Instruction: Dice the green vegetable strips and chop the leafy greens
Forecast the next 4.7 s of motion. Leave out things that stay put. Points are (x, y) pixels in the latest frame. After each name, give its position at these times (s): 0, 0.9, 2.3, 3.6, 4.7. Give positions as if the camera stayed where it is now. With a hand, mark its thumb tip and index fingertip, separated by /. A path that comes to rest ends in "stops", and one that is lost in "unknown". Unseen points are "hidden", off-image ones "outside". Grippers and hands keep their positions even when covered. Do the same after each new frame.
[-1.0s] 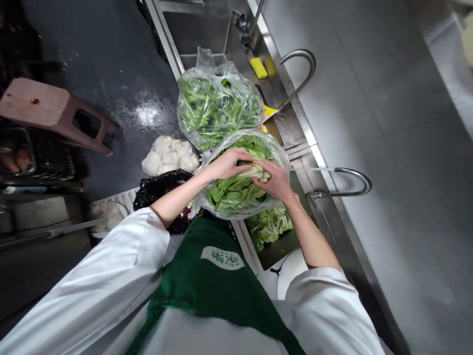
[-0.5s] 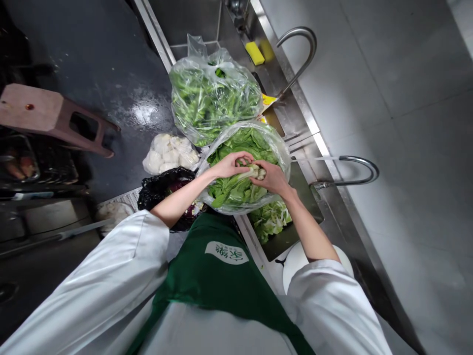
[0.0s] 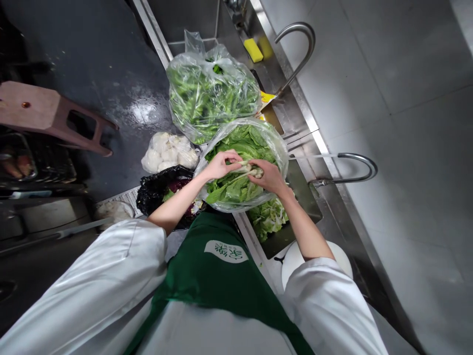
bunch of leafy greens: (236, 178) (235, 172) (330, 285) (331, 275) (326, 276)
steel cleaver with dark handle: hidden hidden (362, 309) (356, 322) (362, 316)
left hand: (246, 167)/(243, 165) (180, 170)/(178, 169) (350, 278)/(344, 269) (322, 293)/(343, 280) (324, 300)/(343, 281)
right hand: (250, 175)/(247, 164) (249, 170)/(249, 159) (379, 282)/(369, 267) (329, 326)/(326, 315) (336, 323)/(329, 314)

